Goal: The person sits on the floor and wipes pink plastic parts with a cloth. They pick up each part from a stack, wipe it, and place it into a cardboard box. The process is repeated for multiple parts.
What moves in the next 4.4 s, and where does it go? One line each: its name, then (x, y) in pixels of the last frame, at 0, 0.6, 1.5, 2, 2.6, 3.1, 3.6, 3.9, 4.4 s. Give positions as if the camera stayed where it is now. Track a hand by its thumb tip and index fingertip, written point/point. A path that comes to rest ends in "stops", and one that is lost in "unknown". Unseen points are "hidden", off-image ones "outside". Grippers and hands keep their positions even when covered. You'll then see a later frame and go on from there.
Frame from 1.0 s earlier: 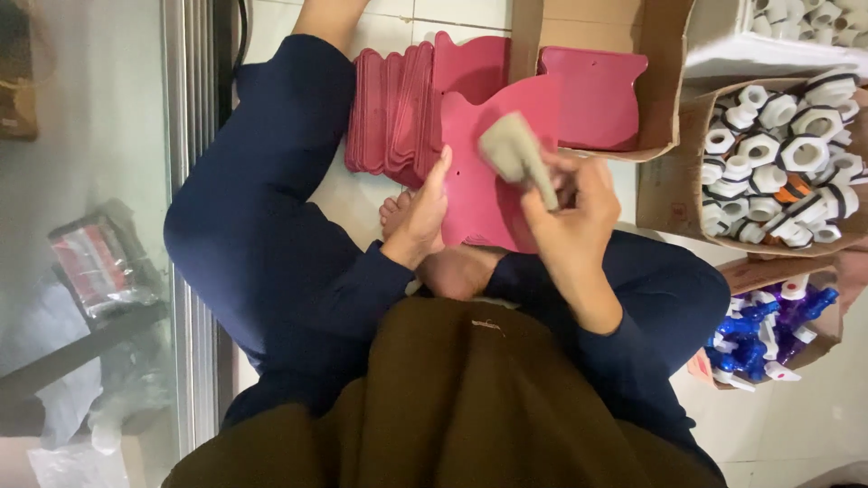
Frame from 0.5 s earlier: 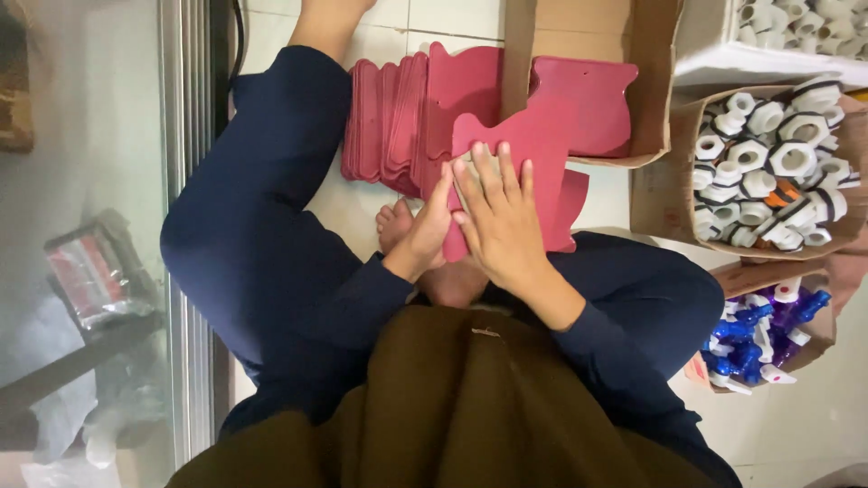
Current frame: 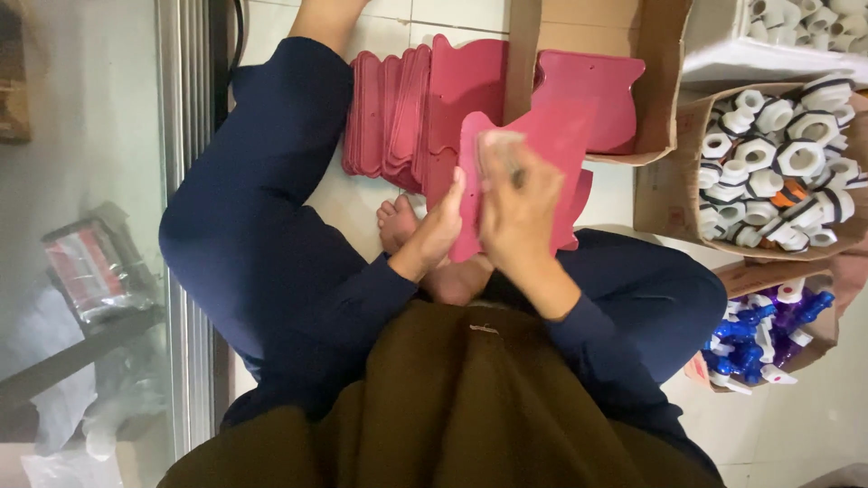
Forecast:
beige wiping cloth: (502, 152) (519, 144) (550, 157) (518, 192) (548, 222) hidden hidden hidden hidden
pink plastic plate: (522, 169) (508, 175) (499, 156) (479, 139) (525, 163) (634, 105) (582, 101) stops
pink plastic plate: (576, 201) (576, 201) (576, 201) (576, 201) (576, 201) (576, 201) (576, 201) (576, 201) (537, 179)
left hand: (474, 167)/(485, 164) (459, 157)/(473, 169) (445, 144)/(460, 171) (405, 132)/(452, 133) (510, 223)/(520, 175) (495, 193)/(469, 135) (485, 191)/(468, 138) (487, 191)/(471, 140) (456, 159)/(427, 110)
right hand: (492, 180)/(489, 142) (485, 186)/(504, 147) (539, 176)/(532, 157) (517, 215)/(506, 187) (516, 217)/(535, 212) (707, 98)/(706, 98) (606, 49)/(604, 44) (592, 108)/(598, 47) (509, 215)/(516, 197)

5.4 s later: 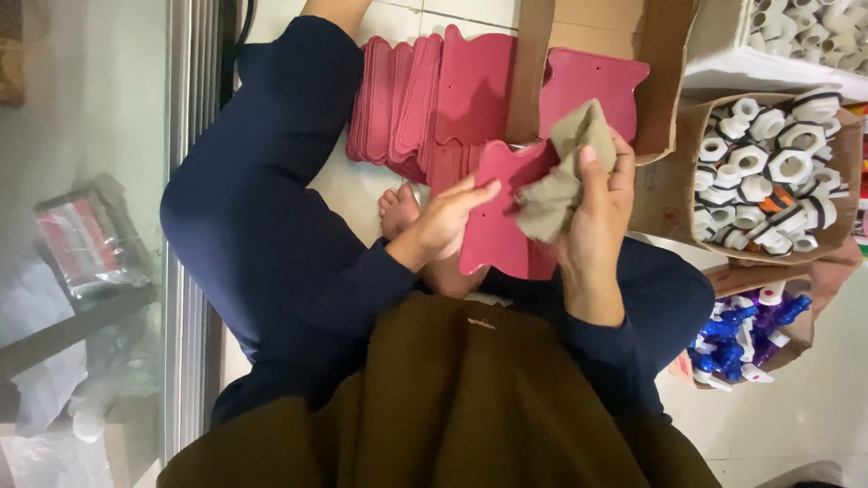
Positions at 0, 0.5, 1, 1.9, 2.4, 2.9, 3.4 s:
beige wiping cloth: (566, 174) (538, 198) (521, 197) (507, 187) (521, 176) (530, 144) (576, 116)
pink plastic plate: (515, 210) (517, 191) (501, 171) (516, 156) (525, 164) (534, 169) (543, 182)
left hand: (495, 187)/(503, 165) (488, 155)/(503, 163) (485, 157)/(495, 157) (495, 171)/(489, 150) (489, 142)/(515, 146) (481, 147)/(512, 152) (486, 154)/(501, 153)
right hand: (587, 154)/(597, 134) (529, 203)/(542, 194) (524, 214)/(539, 222) (507, 203)/(535, 167) (510, 185)/(536, 166) (506, 174)/(518, 131) (571, 136)/(571, 111)

